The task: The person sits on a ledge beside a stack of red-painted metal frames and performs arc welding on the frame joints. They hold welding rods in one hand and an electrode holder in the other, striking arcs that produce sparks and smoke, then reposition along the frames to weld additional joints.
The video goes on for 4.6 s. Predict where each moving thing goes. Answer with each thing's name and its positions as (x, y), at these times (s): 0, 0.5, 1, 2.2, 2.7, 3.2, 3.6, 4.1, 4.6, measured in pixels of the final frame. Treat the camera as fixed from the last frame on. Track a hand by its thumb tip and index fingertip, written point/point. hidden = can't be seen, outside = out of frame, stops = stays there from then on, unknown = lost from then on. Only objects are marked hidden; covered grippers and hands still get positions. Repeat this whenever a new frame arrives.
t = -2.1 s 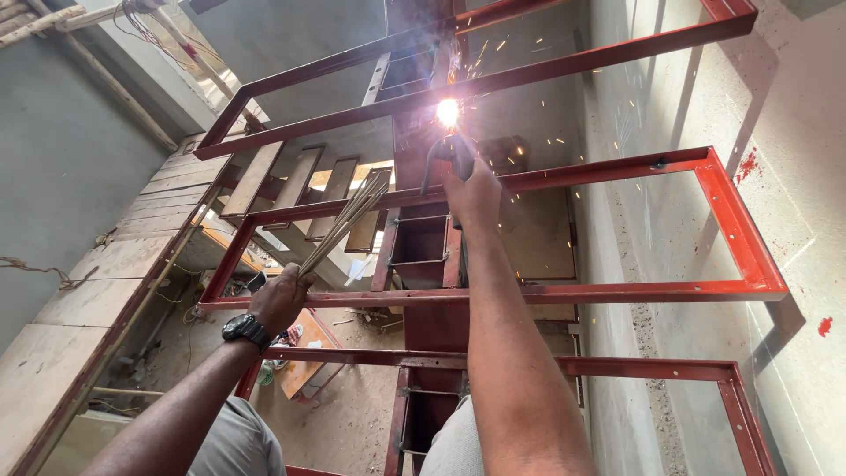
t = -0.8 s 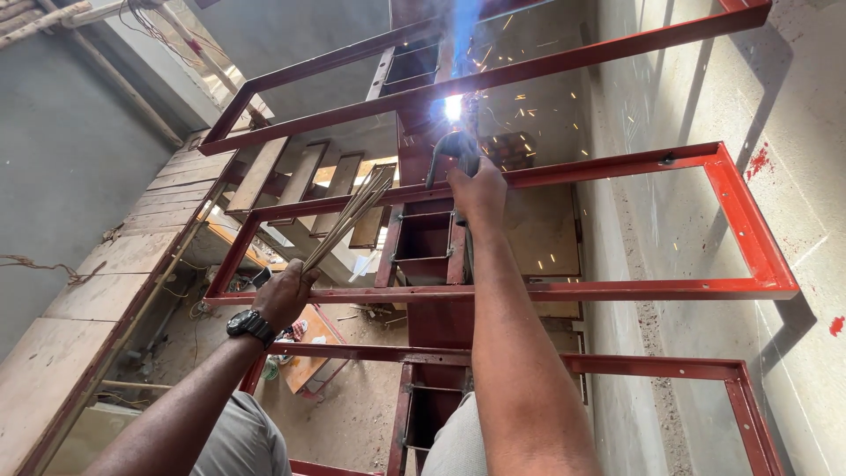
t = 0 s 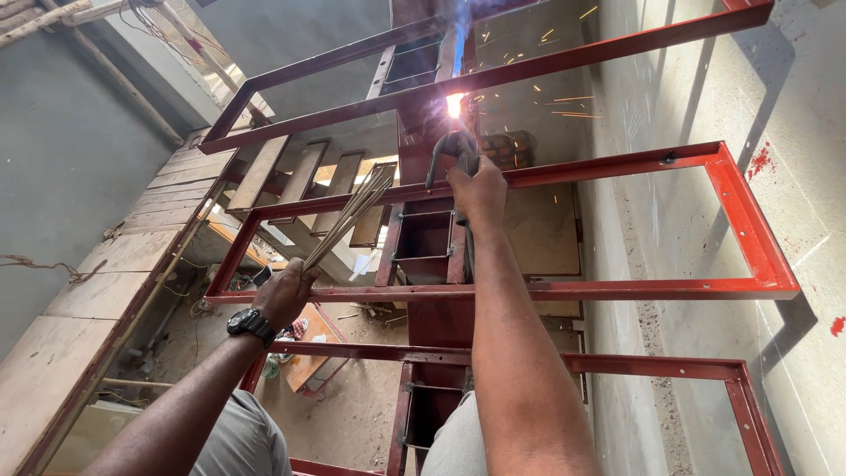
bundle of welding rods: (345, 221) (345, 220) (346, 222) (348, 225) (349, 225) (349, 224) (349, 225) (353, 227) (361, 229)
black electrode holder: (464, 147) (464, 148) (465, 152) (463, 154) (465, 156) (466, 156) (466, 155) (469, 157) (518, 160)
left hand: (315, 268)/(304, 278) (316, 268)/(305, 278) (316, 269)/(306, 278) (320, 271)/(309, 280) (320, 272)/(308, 280) (321, 272)/(311, 280) (322, 272)/(312, 281) (325, 272)/(314, 281) (332, 272)/(322, 280)
right hand: (454, 170)/(463, 168) (454, 170)/(463, 168) (455, 172)/(464, 169) (446, 167)/(471, 163) (453, 174)/(468, 174) (450, 171)/(470, 170) (449, 168)/(467, 175) (458, 174)/(469, 174) (505, 163)/(510, 176)

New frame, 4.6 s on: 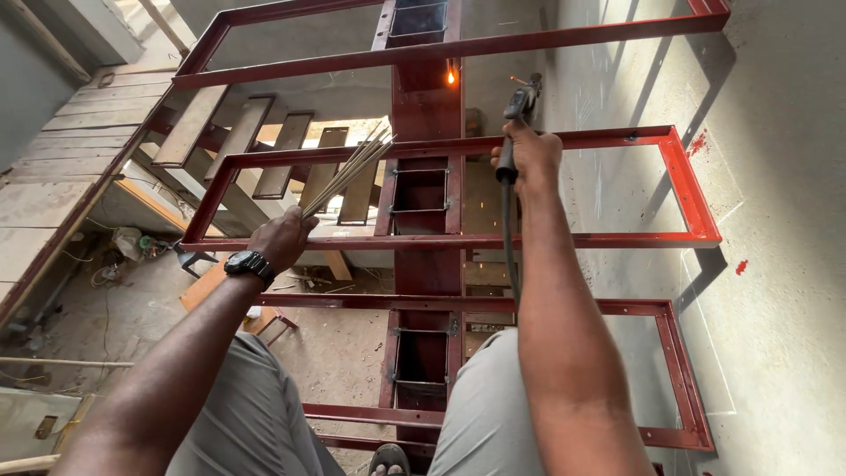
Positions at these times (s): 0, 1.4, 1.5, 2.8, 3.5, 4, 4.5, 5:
bundle of welding rods: (345, 175) (393, 190) (372, 175) (382, 165) (370, 177) (357, 176) (244, 136) (269, 139)
black electrode holder: (518, 116) (512, 160) (536, 153) (499, 172) (491, 184) (483, 193) (596, 160) (533, 169)
single welding rod: hidden hidden hidden (407, 166) (389, 191) (373, 194) (466, 105) (417, 117)
left hand: (314, 216)/(299, 225) (389, 221)/(392, 239) (371, 211)/(377, 227) (349, 217)/(349, 217) (332, 226)/(323, 219) (312, 222)/(304, 216) (252, 188)/(251, 193) (274, 195)/(275, 205)
right hand: (506, 117)/(507, 131) (516, 195)/(538, 166) (533, 192)/(558, 168) (505, 210)/(509, 194) (503, 219)/(503, 205) (494, 245)/(500, 190) (577, 210)/(608, 181) (510, 226)/(544, 158)

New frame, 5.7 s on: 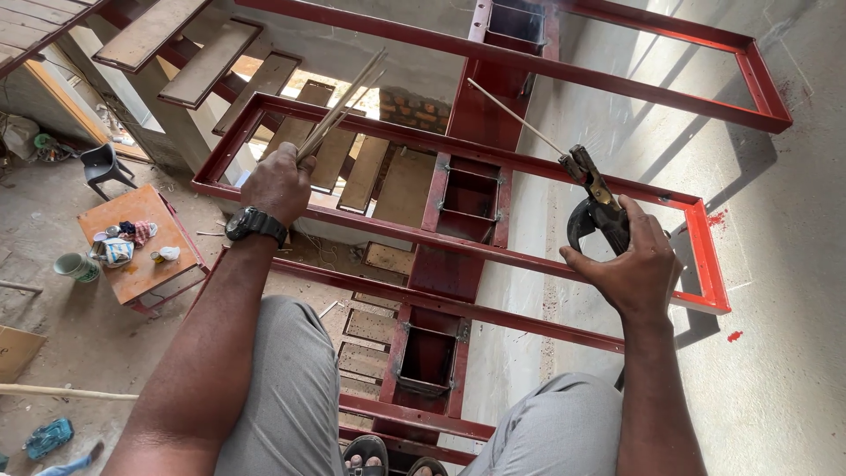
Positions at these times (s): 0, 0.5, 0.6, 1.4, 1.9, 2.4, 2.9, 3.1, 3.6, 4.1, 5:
bundle of welding rods: (337, 114) (336, 131) (332, 126) stops
left hand: (312, 158)/(294, 162) (313, 174)/(295, 180) (310, 171)/(297, 180) (306, 171)/(292, 181) (310, 171)/(294, 180) stops

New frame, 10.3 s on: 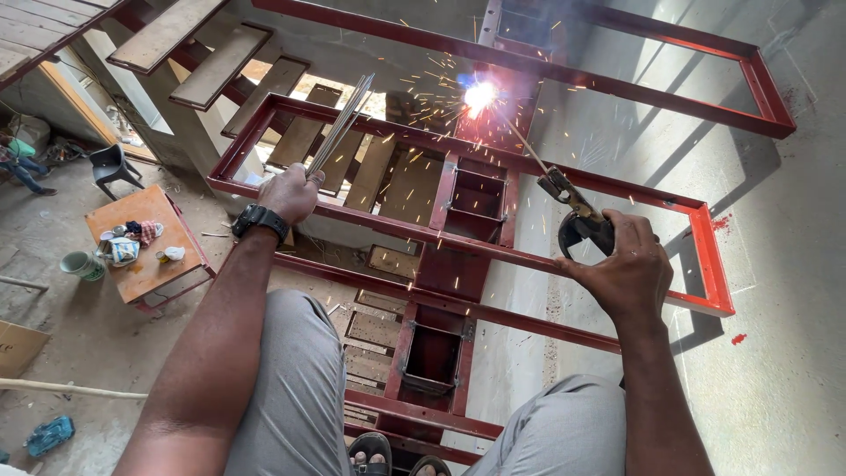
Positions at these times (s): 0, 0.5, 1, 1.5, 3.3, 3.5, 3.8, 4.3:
bundle of welding rods: (338, 127) (338, 124) (339, 125) (339, 126) (336, 103) (351, 103) (338, 133) (342, 132)
black electrode holder: (586, 217) (582, 220) (583, 221) (580, 221) hidden (600, 189) (583, 226) (583, 229)
single welding rod: (518, 136) (516, 136) (517, 137) (516, 137) hidden (543, 109) (518, 145) (521, 145)
left hand: (322, 172)/(304, 181) (321, 172)/(306, 182) (321, 173)/(305, 183) (321, 173)/(306, 183) (320, 156)/(309, 163) (334, 157)/(322, 162) (322, 182)/(309, 189) (325, 180)/(308, 190)

